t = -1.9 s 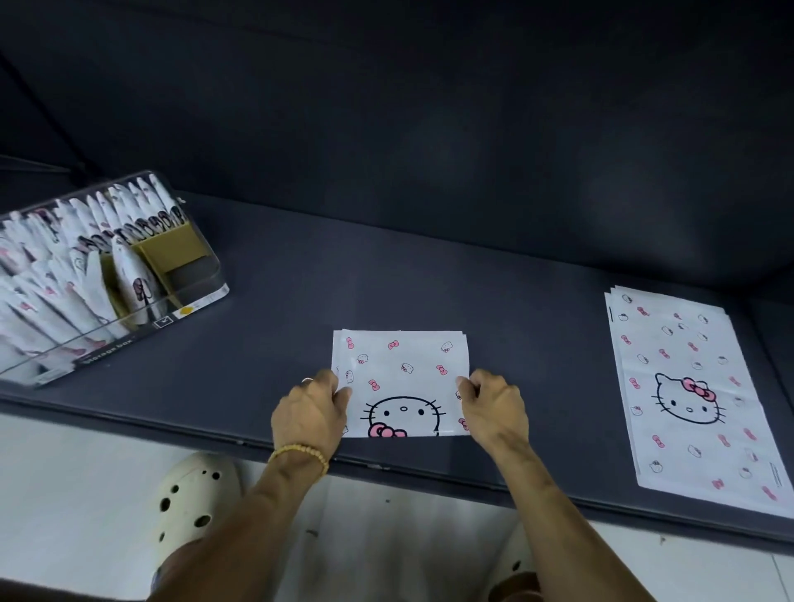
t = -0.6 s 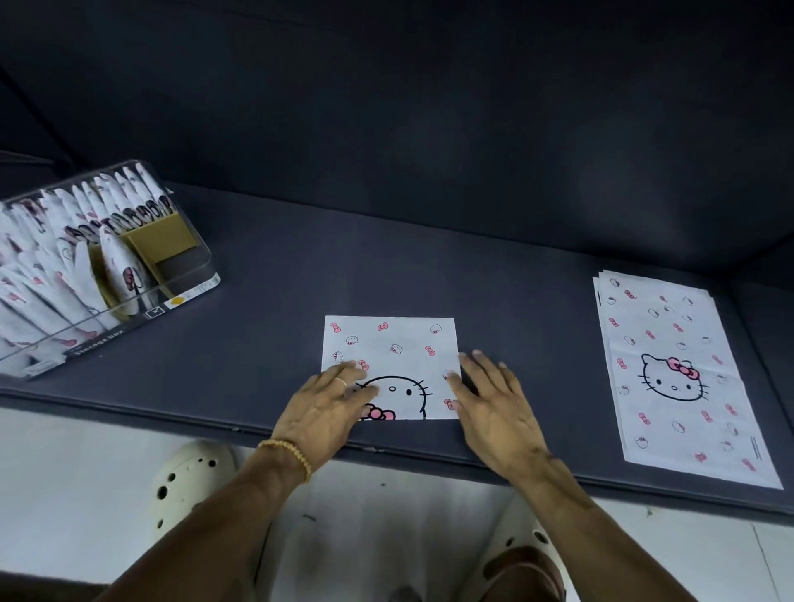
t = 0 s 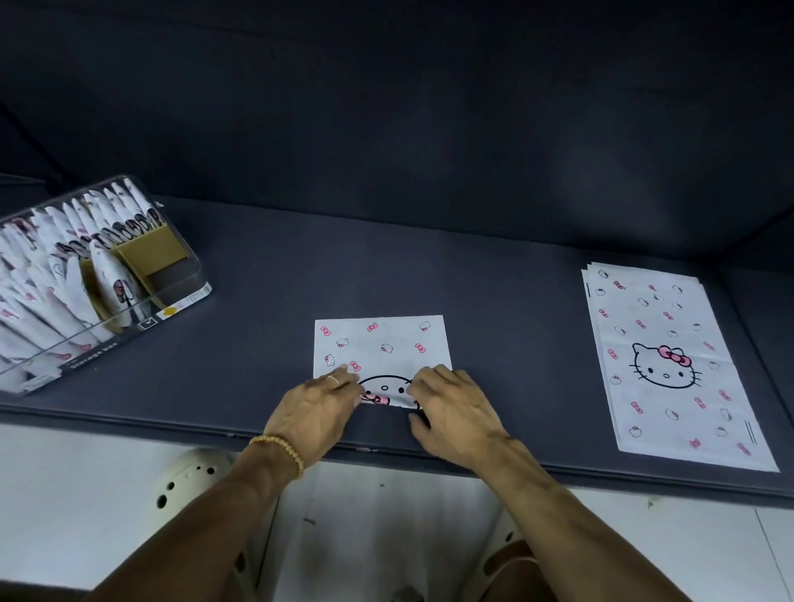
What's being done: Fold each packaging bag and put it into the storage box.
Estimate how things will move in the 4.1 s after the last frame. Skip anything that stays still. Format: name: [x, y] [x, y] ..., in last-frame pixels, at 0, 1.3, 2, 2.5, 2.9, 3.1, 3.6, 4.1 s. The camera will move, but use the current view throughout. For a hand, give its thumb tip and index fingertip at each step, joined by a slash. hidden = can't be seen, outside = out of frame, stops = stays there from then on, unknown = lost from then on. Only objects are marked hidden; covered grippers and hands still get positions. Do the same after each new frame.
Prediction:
white Hello Kitty packaging bag: [382, 361] [377, 345] [384, 346] [360, 389] [362, 381] [368, 373] [368, 375] [396, 378]
left hand: [352, 394]/[360, 386] [334, 365]/[337, 333] [335, 364]/[341, 332] [330, 458]/[331, 424] [354, 410]/[349, 394] [349, 393]/[349, 393] [354, 390]/[359, 363] [378, 377]/[389, 347]
right hand: [416, 413]/[415, 398] [436, 325]/[441, 313] [447, 376]/[439, 332] [392, 416]/[373, 382] [385, 396]/[388, 418] [394, 378]/[400, 399] [395, 371]/[403, 367] [419, 355]/[422, 350]

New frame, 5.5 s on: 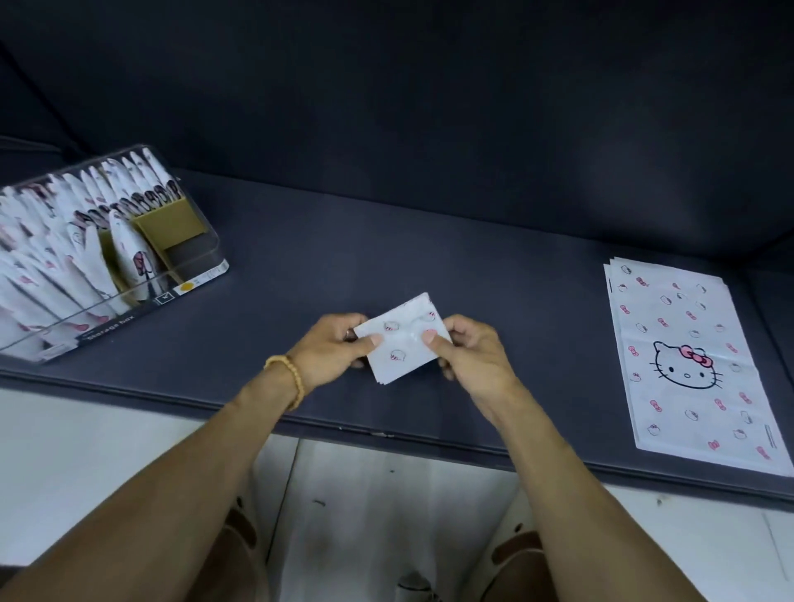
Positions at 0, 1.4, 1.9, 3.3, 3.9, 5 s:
white Hello Kitty packaging bag: [403, 339] [149, 240] [130, 236] [131, 247] stops
white Hello Kitty packaging bag: [690, 361] [690, 361] [690, 361] [690, 361] [690, 361] [466, 359]
left hand: [380, 337]/[383, 338] [82, 331]/[93, 334] [87, 332]/[97, 335] [319, 335]/[327, 334] [530, 378]/[535, 374] [426, 362]/[431, 380]
right hand: [426, 334]/[427, 344] [146, 238]/[159, 251] [120, 242]/[121, 255] [455, 308]/[452, 300] [673, 411]/[702, 410] [524, 386]/[540, 366]

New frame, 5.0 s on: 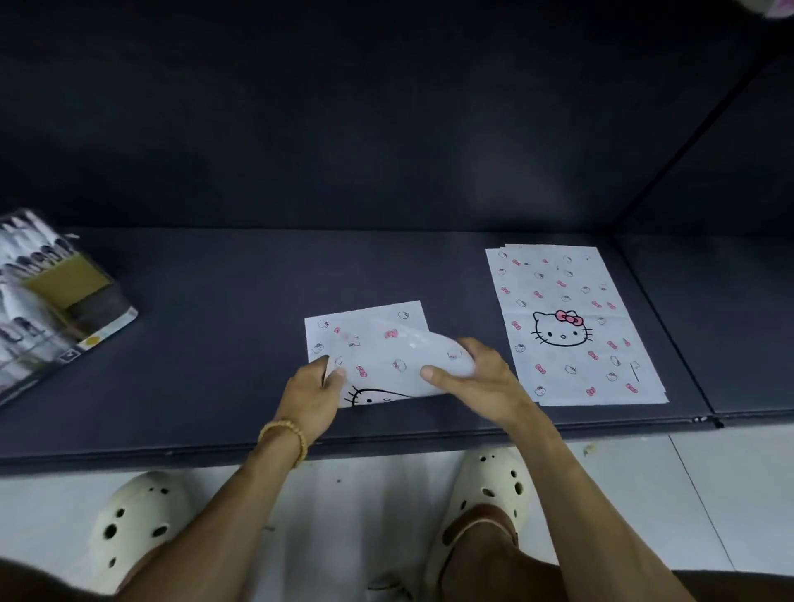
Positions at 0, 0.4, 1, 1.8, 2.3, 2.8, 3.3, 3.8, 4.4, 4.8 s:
white Hello Kitty packaging bag: [385, 359] [358, 376] [356, 373] [358, 372] [356, 368] [356, 351] [356, 356] [350, 355] [342, 367] [335, 383]
left hand: [338, 367]/[344, 382] [300, 390]/[285, 408] [323, 398]/[337, 372] [321, 405]/[334, 372] [334, 415]/[334, 379] [298, 355]/[310, 350] [289, 362]/[314, 327] [312, 367]/[314, 334] [313, 409]/[302, 375] [310, 444]/[313, 417]
right hand: [420, 369]/[438, 349] [413, 363]/[424, 379] [404, 351]/[414, 362] [390, 391]/[383, 359] [398, 413]/[387, 408] [401, 338]/[402, 341] [393, 320]/[400, 328] [341, 360]/[329, 331] [365, 410]/[358, 390] [346, 431]/[333, 396]

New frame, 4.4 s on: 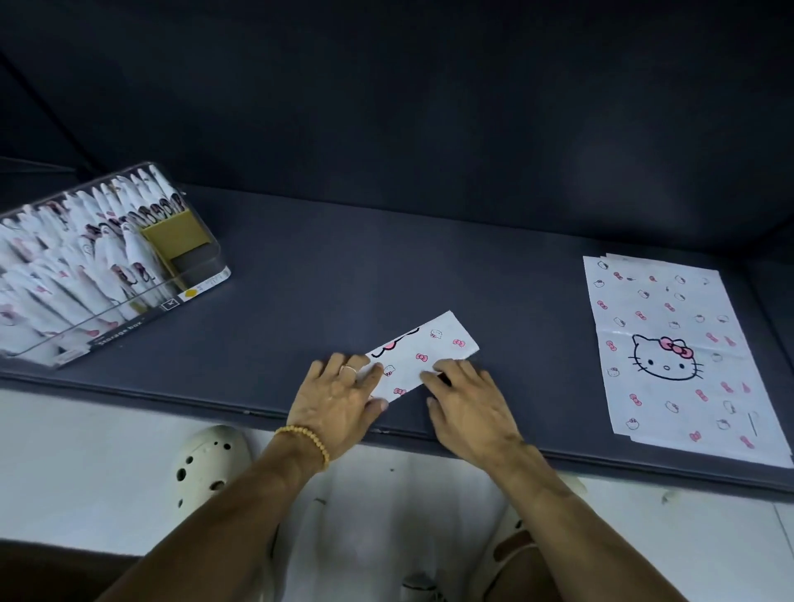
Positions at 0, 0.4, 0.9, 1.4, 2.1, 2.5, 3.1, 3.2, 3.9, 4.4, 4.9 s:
white Hello Kitty packaging bag: [411, 357] [402, 379] [404, 379] [401, 371] [419, 362] [418, 361] [418, 358] [413, 359] [324, 319] [174, 239] [109, 239]
left hand: [385, 397]/[376, 361] [380, 432]/[383, 405] [384, 398]/[386, 394] [390, 381]/[381, 353] [402, 397]/[397, 368] [391, 387]/[390, 366] [402, 373]/[398, 354] [401, 357]/[388, 326] [313, 316]/[318, 317] [136, 311]/[138, 311] [106, 320]/[103, 315]
right hand: [436, 408]/[430, 386] [417, 426]/[405, 388] [431, 389]/[445, 411] [428, 366]/[431, 366] [442, 351]/[446, 329] [441, 387]/[445, 349] [438, 368]/[443, 378] [432, 368]/[442, 378] [341, 316]/[334, 321] [197, 242]/[201, 255] [140, 244]/[143, 265]

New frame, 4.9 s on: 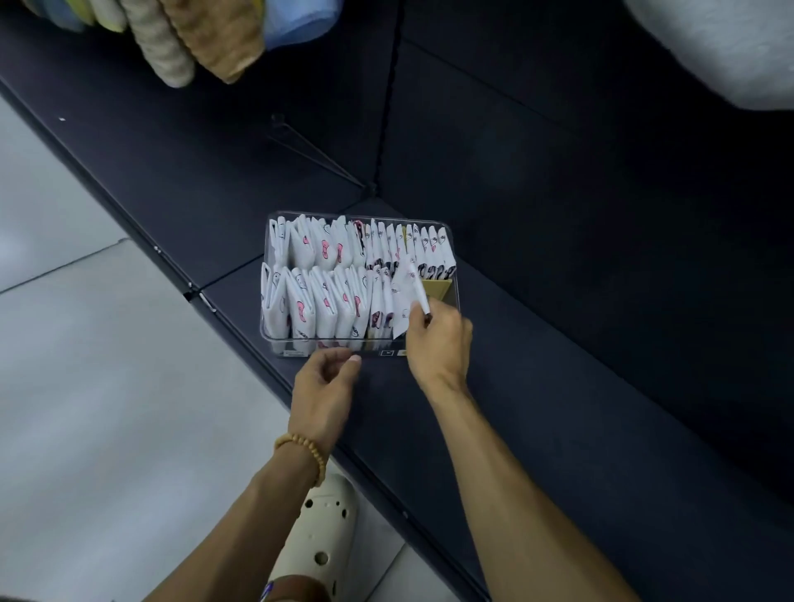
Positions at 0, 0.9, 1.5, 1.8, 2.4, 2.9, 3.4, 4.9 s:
white Hello Kitty packaging bag: [411, 297] [455, 299] [404, 299] [402, 297] [404, 306] hidden hidden hidden
white Hello Kitty packaging bag: outside outside outside outside outside outside outside [611, 589]
left hand: [354, 355]/[355, 350] [366, 366]/[371, 366] [362, 368]/[367, 367] [363, 365]/[368, 364] [395, 383]/[400, 384] [600, 543]/[614, 549] outside [584, 573]/[583, 582]
right hand: [417, 304]/[418, 331] [469, 315]/[466, 302] [412, 314]/[410, 323] [404, 299]/[405, 284] [477, 349]/[475, 341] outside outside outside

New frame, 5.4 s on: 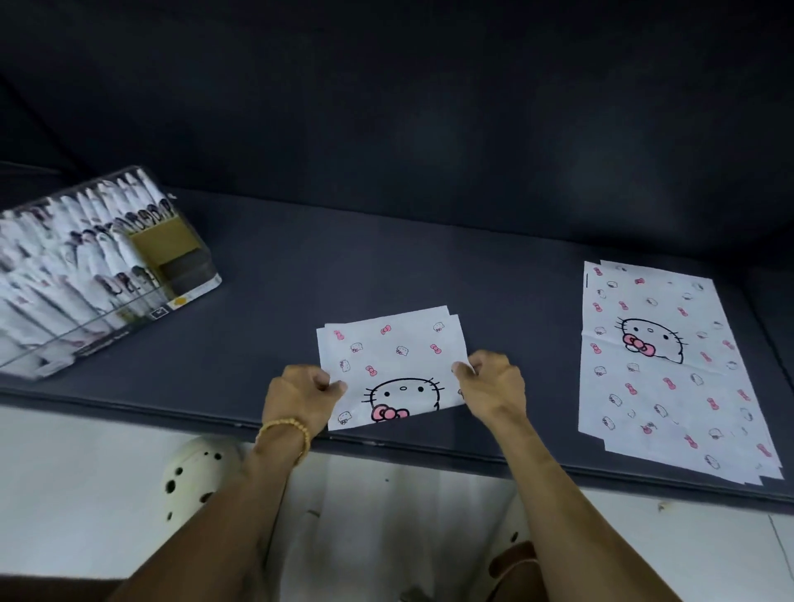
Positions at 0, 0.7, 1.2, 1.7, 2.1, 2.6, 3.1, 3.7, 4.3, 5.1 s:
white Hello Kitty packaging bag: [393, 370] [390, 368] [388, 368] [390, 366] [389, 354] [389, 351] [399, 351] [399, 351] [384, 386] [377, 380]
left hand: [341, 380]/[332, 394] [367, 405]/[368, 367] [368, 408]/[366, 362] [382, 415]/[376, 372] [338, 402]/[361, 376] [333, 347]/[324, 336] [344, 352]/[346, 332] [350, 353]/[350, 321] [354, 476]/[343, 411] [355, 394]/[334, 422]
right hand: [459, 359]/[467, 377] [449, 350]/[462, 351] [441, 388]/[441, 352] [454, 371]/[458, 385] [431, 365]/[453, 346] [437, 336]/[442, 345] [446, 341]/[450, 337] [411, 359]/[416, 323] [402, 424]/[396, 397] [404, 384]/[403, 397]

